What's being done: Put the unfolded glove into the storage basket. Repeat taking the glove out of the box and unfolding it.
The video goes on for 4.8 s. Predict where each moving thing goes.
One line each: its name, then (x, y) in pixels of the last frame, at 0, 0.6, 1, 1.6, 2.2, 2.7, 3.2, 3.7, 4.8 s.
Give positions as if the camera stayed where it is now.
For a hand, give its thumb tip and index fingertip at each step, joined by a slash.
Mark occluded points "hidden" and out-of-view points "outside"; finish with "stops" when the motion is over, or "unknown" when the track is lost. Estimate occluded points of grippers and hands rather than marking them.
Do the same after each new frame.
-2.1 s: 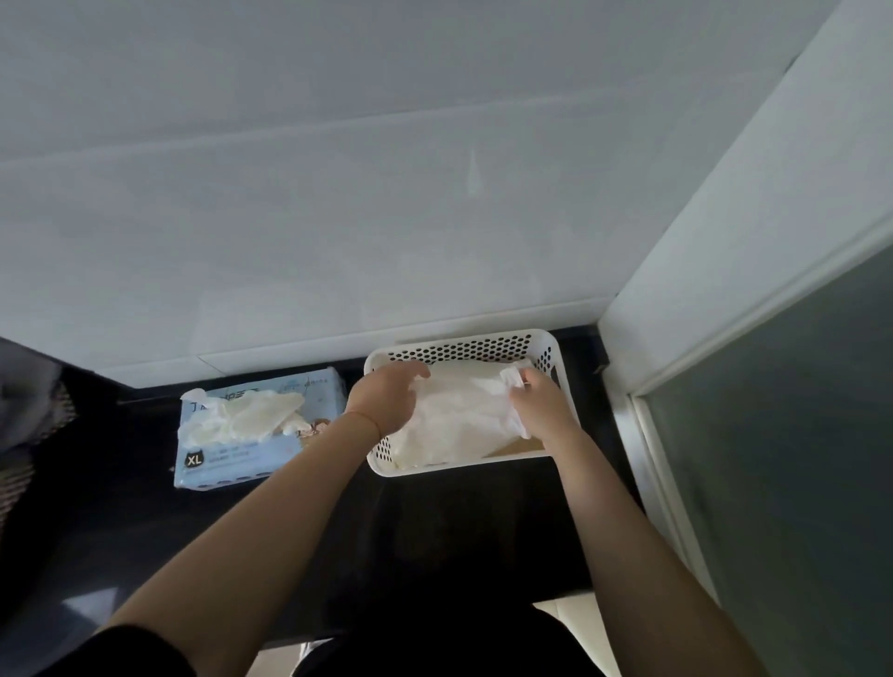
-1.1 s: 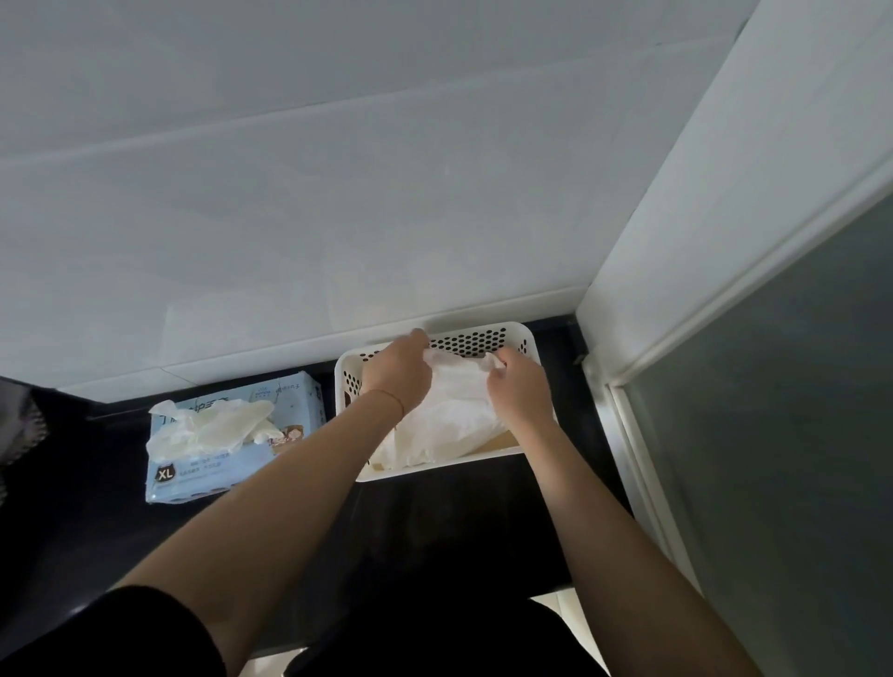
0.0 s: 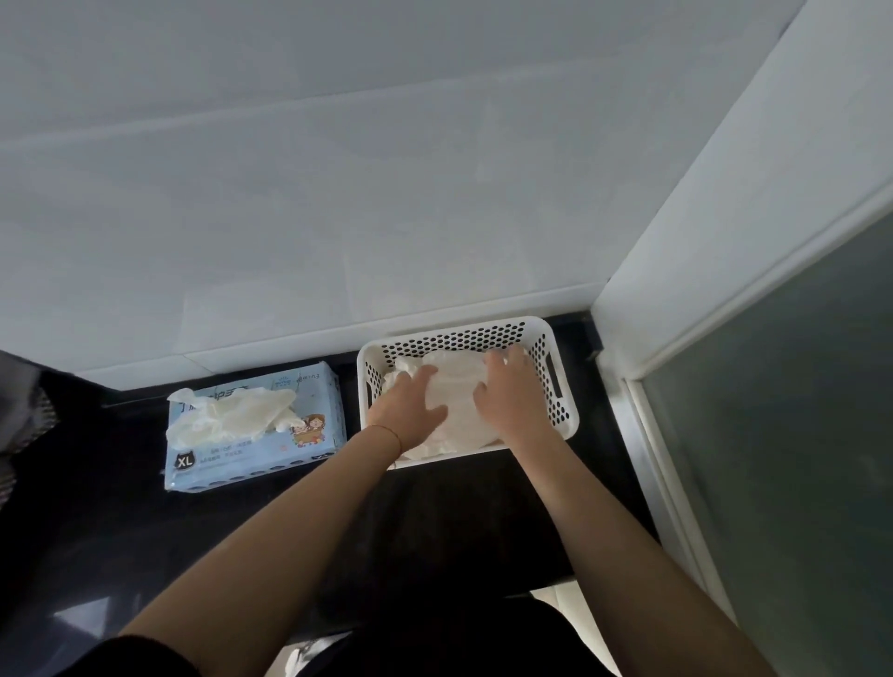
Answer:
white disposable glove: (458, 398) (259, 469) (259, 469) (259, 469) (259, 469) (259, 469) (259, 469) hidden hidden
white disposable glove: (234, 415) (234, 415) (246, 424) (197, 401) (72, 429) outside (148, 416) (387, 419) (448, 391)
left hand: (444, 404)/(434, 367) (228, 443)/(193, 399) (252, 460)/(221, 407) (224, 467)/(214, 398) (139, 375)/(139, 390) (122, 372)/(128, 379) (234, 386)/(232, 401) (396, 376)/(370, 379) (459, 397)/(448, 346)
right hand: (487, 376)/(489, 355) (250, 442)/(243, 407) (279, 415)/(273, 424) (241, 353)/(242, 377) (94, 353)/(166, 377) (123, 361)/(137, 375) (278, 327)/(298, 361) (472, 361)/(469, 370) (502, 362)/(511, 339)

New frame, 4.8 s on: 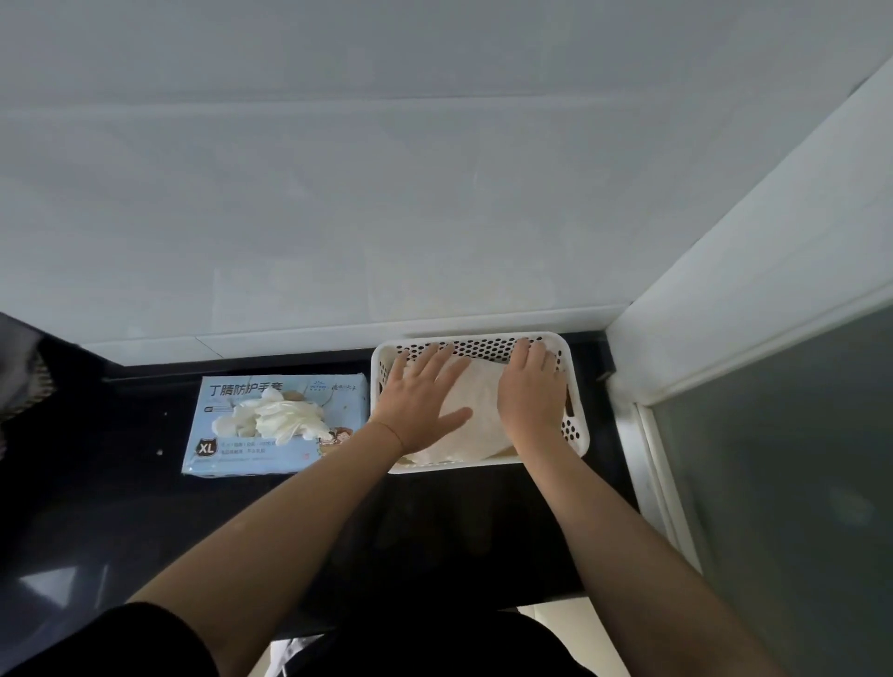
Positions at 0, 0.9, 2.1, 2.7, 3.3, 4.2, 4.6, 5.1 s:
white disposable glove: (472, 405) (288, 485) (288, 485) (288, 485) (288, 485) hidden hidden hidden
white disposable glove: (275, 416) (242, 426) (113, 425) (134, 449) (352, 432) (488, 404) (478, 403) (444, 415)
left hand: (470, 407)/(463, 354) (262, 463)/(226, 376) (173, 363)/(174, 368) (222, 370)/(221, 374) (354, 388)/(346, 396) (471, 415)/(467, 376) (470, 416)/(458, 365) (307, 432)/(260, 359)
right hand: (515, 375)/(525, 353) (285, 400)/(285, 409) (200, 304)/(191, 326) (203, 353)/(229, 347) (429, 344)/(429, 349) (524, 366)/(525, 363) (522, 371)/(529, 353) (312, 393)/(313, 385)

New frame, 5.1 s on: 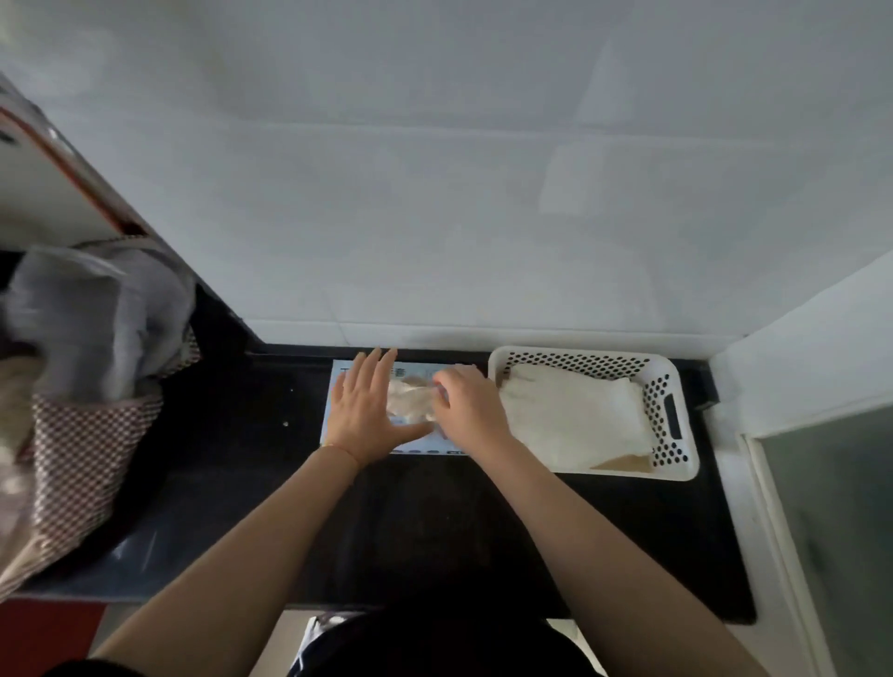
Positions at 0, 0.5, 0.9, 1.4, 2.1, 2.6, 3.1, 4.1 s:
white disposable glove: (410, 399) (387, 400) (366, 372) (373, 337) (419, 357) (526, 418) (586, 416) (593, 413)
left hand: (429, 421)/(390, 350) (404, 429)/(368, 357) (385, 406)/(363, 346) (381, 321)/(367, 336) (410, 347)/(397, 364) (520, 371)/(509, 382) (569, 366)/(569, 357) (512, 399)/(541, 372)
right hand: (438, 385)/(435, 379) (410, 380)/(415, 400) (408, 314)/(399, 324) (397, 259)/(407, 272) (490, 302)/(477, 310) (597, 388)/(590, 398) (642, 398)/(635, 395) (628, 408)/(632, 383)

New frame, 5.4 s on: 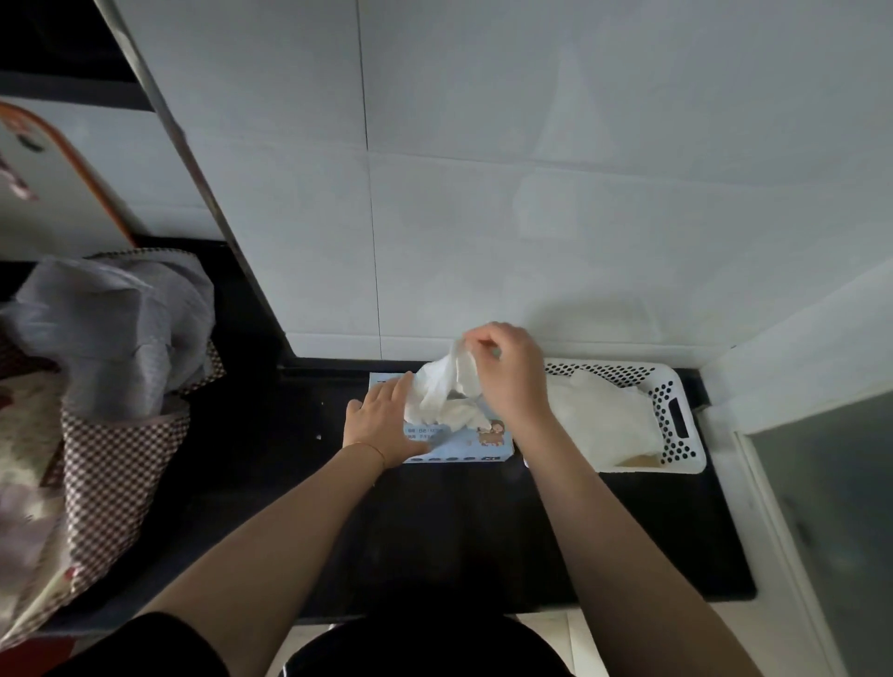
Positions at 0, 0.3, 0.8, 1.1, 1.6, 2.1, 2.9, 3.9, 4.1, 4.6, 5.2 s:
white disposable glove: (442, 382) (445, 383) (452, 364) (468, 318) (522, 346) (555, 377) (586, 427) (599, 419) stops
white disposable glove: hidden hidden (463, 405) (463, 405) (463, 405) (463, 405) (463, 405) (463, 405) (484, 402) (506, 387) (546, 369)
left hand: (450, 433)/(408, 371) (425, 403)/(409, 356) (434, 339)/(440, 344) (449, 294)/(456, 312) (536, 374)/(520, 367) (552, 386)/(528, 390) (589, 399)/(595, 377) (537, 410)/(521, 385) (495, 420)/(478, 400) (485, 363)/(479, 383) (530, 342)/(537, 351)
right hand: (476, 340)/(467, 343) (476, 343)/(472, 342) (489, 313)/(488, 316) (497, 270)/(507, 274) (570, 290)/(567, 291) (635, 352)/(626, 355) (665, 409)/(655, 392) (587, 398)/(580, 396) (546, 395)/(540, 393) (501, 397)/(516, 345) (591, 314)/(582, 319)

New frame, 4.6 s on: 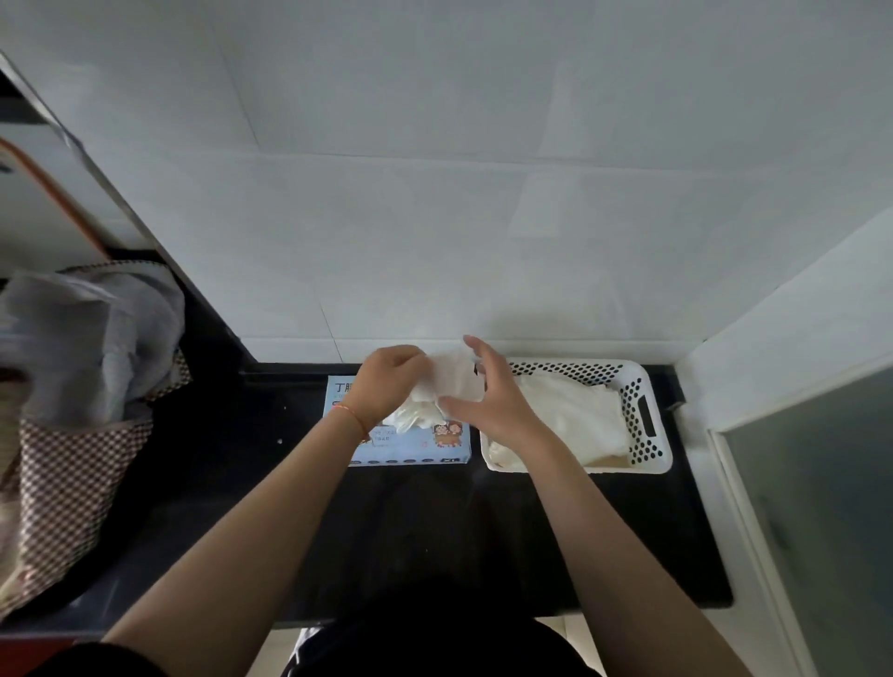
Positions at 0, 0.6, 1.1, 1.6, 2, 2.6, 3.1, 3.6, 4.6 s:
white disposable glove: (441, 385) (477, 368) (532, 378) (567, 410) (603, 407) (589, 404) (506, 421) stops
white disposable glove: hidden hidden hidden (419, 408) (419, 408) (419, 408) (402, 410) (385, 410) (383, 386)
left hand: (425, 362)/(413, 382) (462, 339)/(469, 348) (483, 341)/(478, 360) (535, 375)/(523, 381) (573, 431)/(567, 404) (554, 424)/(547, 392) (396, 437)/(375, 379) (383, 442)/(366, 381) (368, 367)/(358, 386)
right hand: (440, 396)/(459, 344) (517, 309)/(509, 313) (573, 318)/(573, 329) (605, 385)/(606, 392) (612, 392)/(611, 400) (600, 385)/(603, 379) (408, 419)/(411, 399) (413, 396)/(412, 417) (423, 377)/(425, 371)

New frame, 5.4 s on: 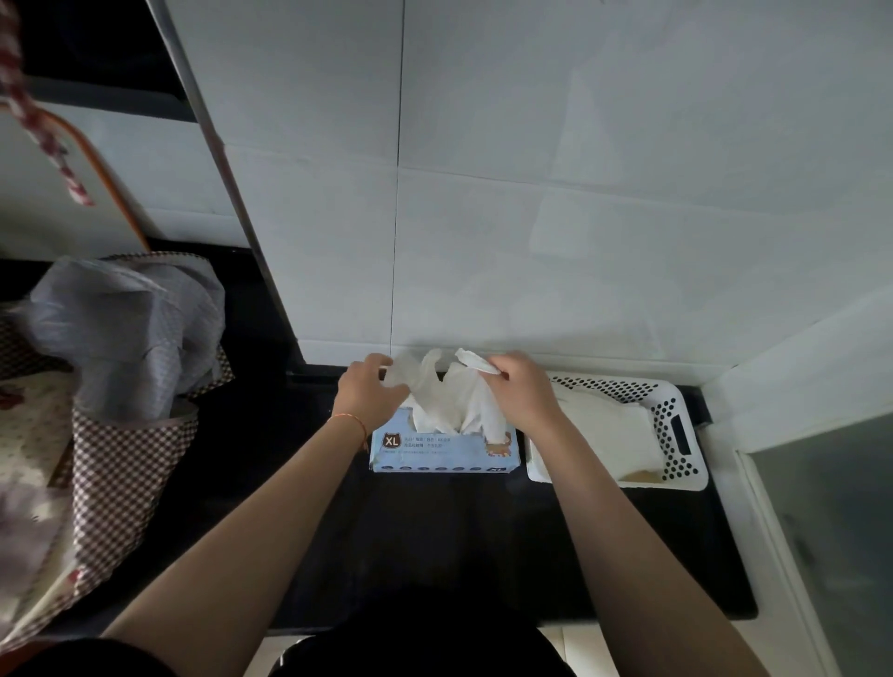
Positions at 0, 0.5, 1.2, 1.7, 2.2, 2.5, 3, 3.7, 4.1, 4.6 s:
white disposable glove: (472, 391) (488, 313) (523, 373) (547, 392) (593, 423) (588, 441) (625, 437) stops
white disposable glove: hidden (412, 397) (412, 397) (412, 397) (412, 397) (412, 397) (412, 397) (412, 397) (412, 397) (475, 379)
left hand: (402, 388)/(394, 368) (481, 316)/(482, 271) (520, 328)/(520, 324) (540, 387)/(520, 391) (551, 394)/(539, 401) (566, 396)/(563, 391) (622, 452)/(618, 413) (610, 452)/(591, 399) (477, 396)/(469, 381) (488, 347)/(485, 355)
right hand: (485, 368)/(490, 390) (523, 297)/(510, 289) (561, 332)/(555, 331) (603, 330)/(600, 336) (660, 374)/(656, 379) (649, 408)/(644, 408) (656, 414)/(655, 410) (650, 406)/(654, 396) (558, 399)/(557, 405) (553, 389)/(543, 394)

